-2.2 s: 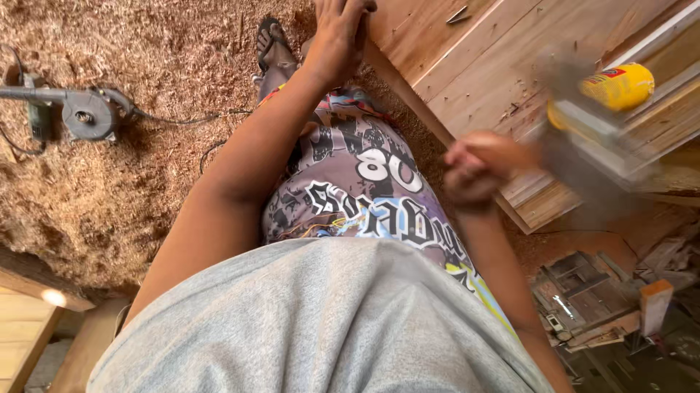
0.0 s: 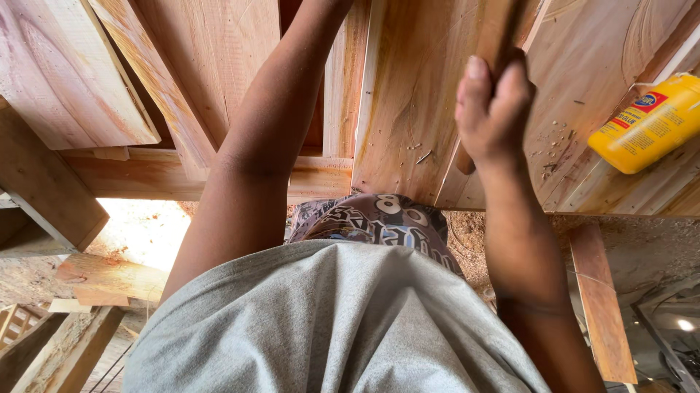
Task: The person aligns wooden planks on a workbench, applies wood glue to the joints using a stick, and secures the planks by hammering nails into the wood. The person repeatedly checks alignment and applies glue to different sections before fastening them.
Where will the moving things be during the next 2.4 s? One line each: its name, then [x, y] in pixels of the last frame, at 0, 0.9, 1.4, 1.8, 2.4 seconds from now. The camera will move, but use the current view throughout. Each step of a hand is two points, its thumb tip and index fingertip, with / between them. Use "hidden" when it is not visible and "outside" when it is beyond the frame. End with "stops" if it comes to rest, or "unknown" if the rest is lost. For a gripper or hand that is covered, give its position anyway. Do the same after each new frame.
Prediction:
wooden-handled hammer: [495, 49] [459, 42] [527, 22] [468, 73] [499, 113]
right hand: [469, 61]/[474, 79] [452, 46]/[460, 62] [479, 41]/[470, 57] [457, 88]/[467, 94] [483, 143]/[475, 144]

